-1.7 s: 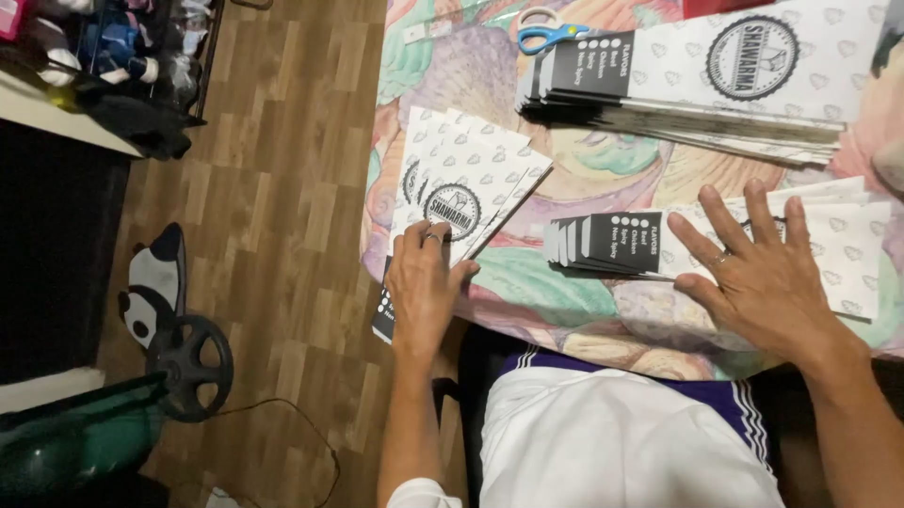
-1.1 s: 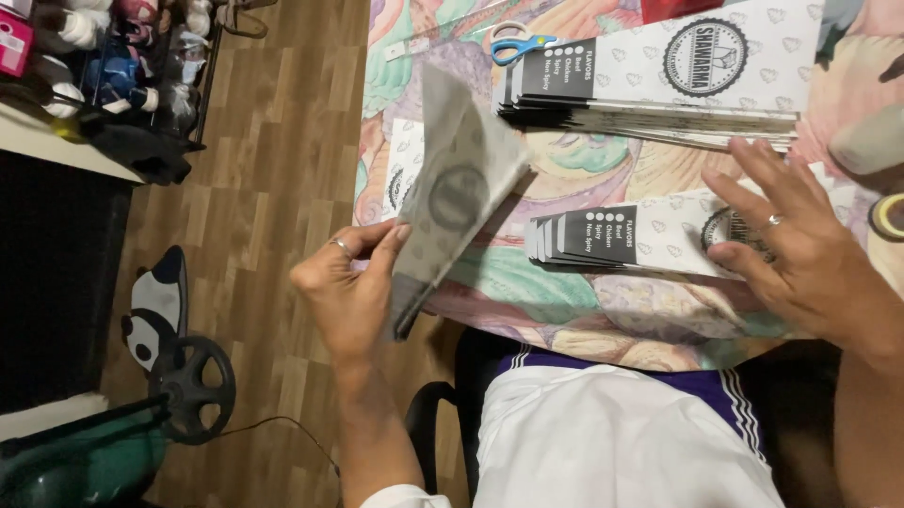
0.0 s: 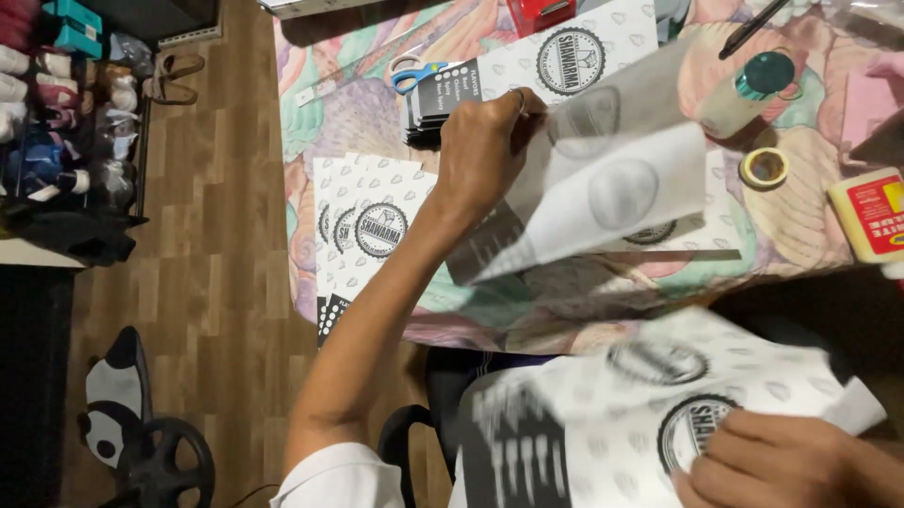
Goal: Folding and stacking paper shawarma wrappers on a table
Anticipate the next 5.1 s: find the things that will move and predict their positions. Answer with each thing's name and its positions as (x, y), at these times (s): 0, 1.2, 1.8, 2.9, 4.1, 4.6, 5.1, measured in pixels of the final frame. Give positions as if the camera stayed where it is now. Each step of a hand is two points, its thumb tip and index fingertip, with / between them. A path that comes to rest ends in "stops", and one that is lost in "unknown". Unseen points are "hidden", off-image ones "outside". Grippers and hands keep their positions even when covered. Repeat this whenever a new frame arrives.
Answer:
printed paper shawarma wrapper bunch: (664, 416) (629, 292) (677, 320) (617, 290) (644, 356) (614, 294) (620, 297)
printed paper shawarma wrapper: (593, 176) (599, 197) hidden hidden hidden hidden hidden
printed paper shawarma wrapper: hidden hidden (625, 218) (598, 189) hidden hidden hidden
left hand: (535, 113)/(538, 113) (613, 300)/(598, 292) (564, 188)/(559, 189) (596, 283)/(589, 281) (551, 223)/(544, 236) (596, 281)/(591, 276) (611, 273)/(553, 282)
right hand: (669, 470)/(725, 484) (641, 294)/(628, 272) (671, 377)/(672, 355) (626, 280)/(629, 254) (680, 349)/(667, 336) (624, 274)/(627, 253) (620, 270)/(633, 261)

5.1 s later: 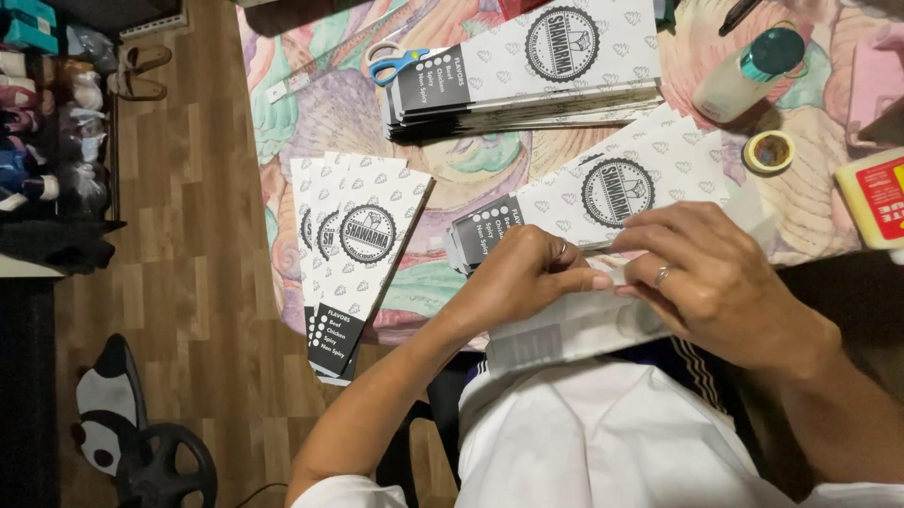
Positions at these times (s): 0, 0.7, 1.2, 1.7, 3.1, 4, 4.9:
printed paper shawarma wrapper bunch: (621, 308) (664, 372) (641, 264) (598, 197) (625, 216) hidden hidden
printed paper shawarma wrapper bunch: (366, 244) (366, 244) (366, 244) (359, 246) (636, 336) (671, 423) (630, 307)
printed paper shawarma wrapper: hidden hidden hidden hidden hidden (597, 175) (612, 200)
left hand: (611, 280)/(550, 292) (550, 210)/(534, 229) (533, 272)/(538, 226) (377, 269)/(350, 252) (624, 299)/(596, 296) (552, 115)/(535, 121) (592, 302)/(603, 300)
right hand: (621, 278)/(633, 268) (679, 423)/(671, 404) (646, 271)/(672, 223) (580, 259)/(577, 205) (632, 291)/(641, 264) (684, 507)/(711, 494) (642, 314)/(636, 285)

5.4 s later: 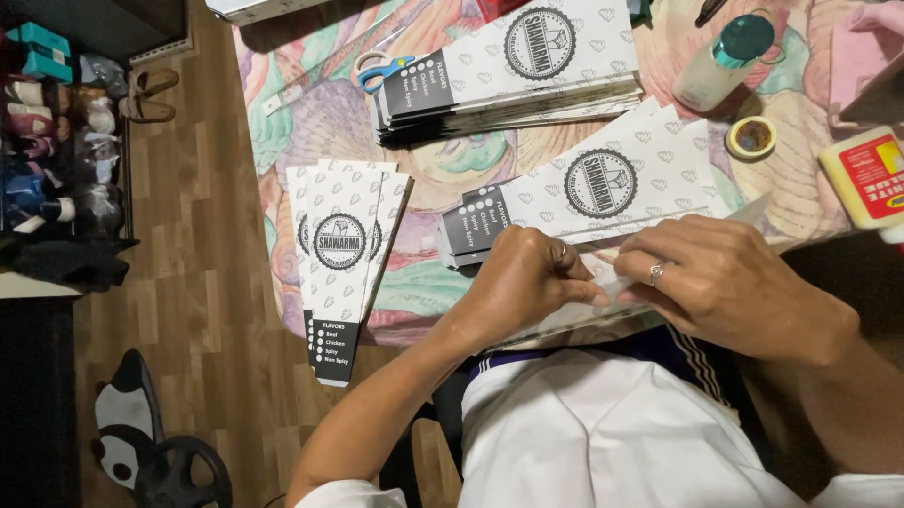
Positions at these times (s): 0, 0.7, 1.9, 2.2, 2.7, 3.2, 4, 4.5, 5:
printed paper shawarma wrapper bunch: (614, 303) (657, 415) (606, 303) (651, 357) (656, 325) (606, 304) (605, 304) (666, 359) (684, 266)
printed paper shawarma wrapper: hidden hidden hidden (589, 179) (587, 205) (585, 206) (585, 206) hidden hidden
printed paper shawarma wrapper: hidden hidden hidden hidden hidden hidden hidden (573, 165) (581, 192)
left hand: (609, 299)/(587, 295) (515, 173)/(528, 186) (600, 293)/(583, 289) (523, 148)/(513, 149) (577, 262)/(521, 240) (590, 296)/(586, 290) (603, 306)/(584, 303) (481, 143)/(486, 139) (525, 244)/(539, 227)
right hand: (618, 291)/(624, 269) (679, 435)/(677, 431) (611, 293)/(624, 274) (658, 426)/(671, 423) (662, 348)/(646, 350) (619, 303)/(616, 278) (608, 291)/(614, 284) (657, 445)/(622, 412) (798, 247)/(770, 202)

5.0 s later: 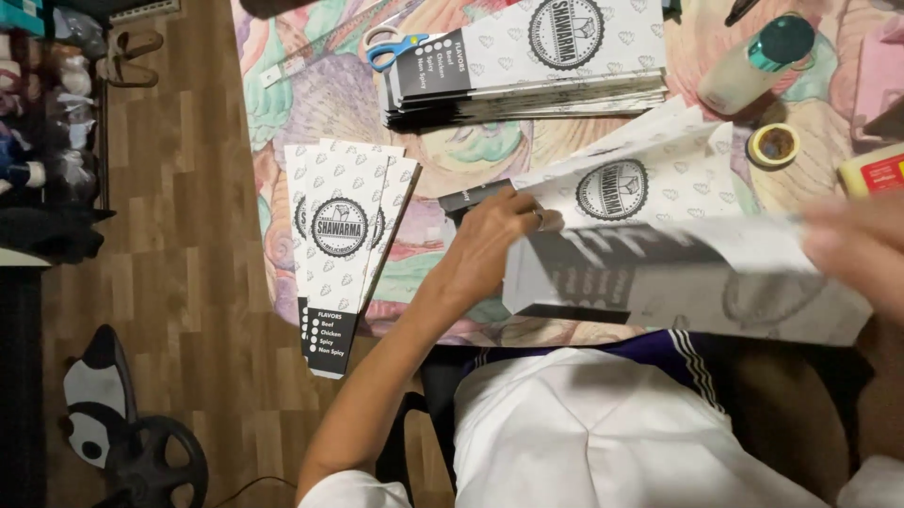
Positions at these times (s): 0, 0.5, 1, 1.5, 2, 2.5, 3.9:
printed paper shawarma wrapper bunch: (699, 275) (645, 157) (620, 190) (613, 200) (619, 197) (605, 194) hidden
printed paper shawarma wrapper: (605, 193) (594, 223) hidden hidden hidden hidden hidden
printed paper shawarma wrapper bunch: (338, 238) (338, 238) (338, 238) (338, 238) (338, 238) (340, 237) (618, 263)
left hand: (535, 242)/(551, 226) (481, 174)/(466, 153) (455, 177)/(442, 169) (539, 264)/(537, 147) (563, 268)/(520, 162) (378, 267)/(343, 249) (558, 257)/(532, 256)
right hand: (828, 265)/(801, 217) (630, 147)/(614, 158) (602, 235)/(583, 213) (646, 258)/(590, 153) (624, 248)/(589, 154) (607, 242)/(577, 181) (606, 274)/(592, 227)

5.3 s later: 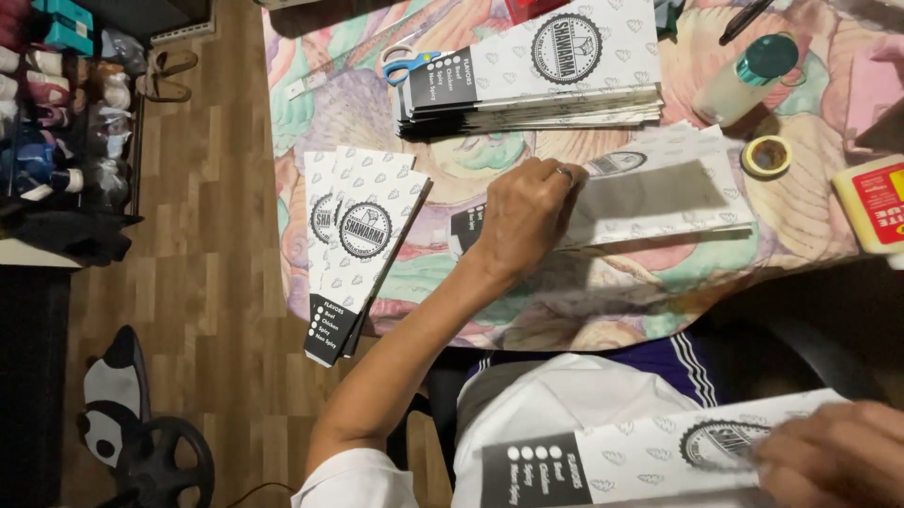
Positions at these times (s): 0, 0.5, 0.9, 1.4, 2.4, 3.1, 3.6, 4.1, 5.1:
printed paper shawarma wrapper bunch: (685, 452) (644, 341) (649, 194) (622, 195) (613, 203) (613, 203) (613, 203) (613, 203) hidden
printed paper shawarma wrapper bunch: (363, 238) (363, 238) (363, 238) (363, 238) (363, 238) (359, 236) (341, 151) (653, 267) (683, 410)
left hand: (568, 172)/(567, 190) (595, 250)/(589, 243) (576, 198)/(537, 235) (559, 274)/(548, 179) (578, 250)/(570, 198) (385, 266)/(363, 256) (355, 201)/(342, 202) (619, 251)/(586, 257) (590, 165)/(600, 162)
right hand: (762, 451)/(755, 468) (684, 333)/(690, 314) (702, 187)/(702, 173) (644, 266)/(602, 159) (613, 245)/(589, 189) (636, 253)/(630, 173) (649, 230)/(637, 145) (614, 239)/(628, 214) (702, 432)/(705, 429)

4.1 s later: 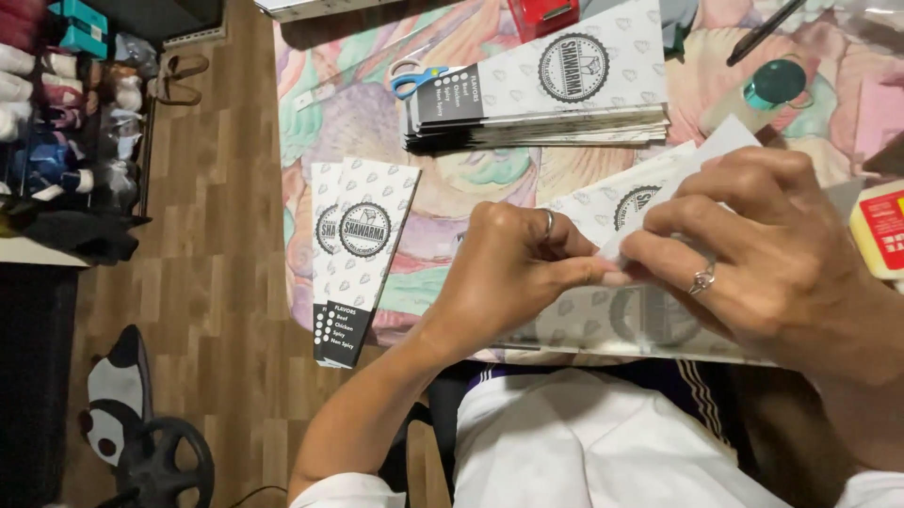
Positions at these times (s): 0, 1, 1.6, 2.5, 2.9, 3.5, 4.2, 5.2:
printed paper shawarma wrapper bunch: (657, 296) (686, 434) (663, 328) (640, 308) (688, 442) (666, 330) (638, 310) (676, 405)
left hand: (623, 275)/(590, 279) (597, 183)/(606, 180) (636, 340)/(626, 335) (638, 295)/(617, 301) (572, 163)/(553, 169) (641, 311)/(561, 328) (627, 310)/(605, 311) (564, 211)/(565, 220)
right hand: (619, 264)/(633, 239) (705, 456)/(708, 453) (694, 336)/(686, 323) (669, 300)/(672, 276) (725, 493)/(705, 457) (694, 352)/(690, 350) (670, 311)/(661, 295) (695, 456)/(695, 443)

